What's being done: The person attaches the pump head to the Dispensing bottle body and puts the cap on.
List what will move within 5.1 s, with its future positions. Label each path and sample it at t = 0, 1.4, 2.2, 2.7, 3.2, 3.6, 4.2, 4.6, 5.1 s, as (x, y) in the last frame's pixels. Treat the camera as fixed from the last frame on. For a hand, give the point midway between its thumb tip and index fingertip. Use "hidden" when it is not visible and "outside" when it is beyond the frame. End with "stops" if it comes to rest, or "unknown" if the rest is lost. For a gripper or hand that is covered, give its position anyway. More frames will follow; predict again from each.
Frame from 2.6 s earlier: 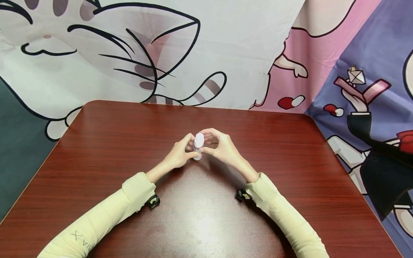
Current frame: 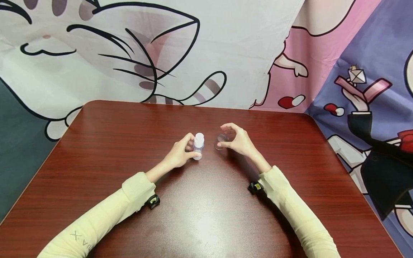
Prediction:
clear plastic cap: (221, 142) (221, 142) (221, 142) (218, 142) (216, 142) (214, 141) (215, 138) stops
right hand: (219, 136) (218, 141) (218, 141) (216, 140) (212, 140) (211, 140) (211, 137) stops

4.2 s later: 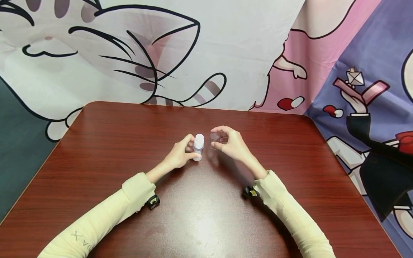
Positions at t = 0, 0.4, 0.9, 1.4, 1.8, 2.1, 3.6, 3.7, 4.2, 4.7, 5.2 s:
clear plastic cap: (215, 139) (214, 137) (215, 136) (215, 134) (214, 132) (213, 131) (202, 131) (202, 131) (201, 133) (200, 136) (200, 140)
right hand: (211, 138) (212, 136) (212, 135) (212, 133) (212, 131) (211, 129) (200, 132) (200, 132) (199, 134) (198, 137) (197, 140)

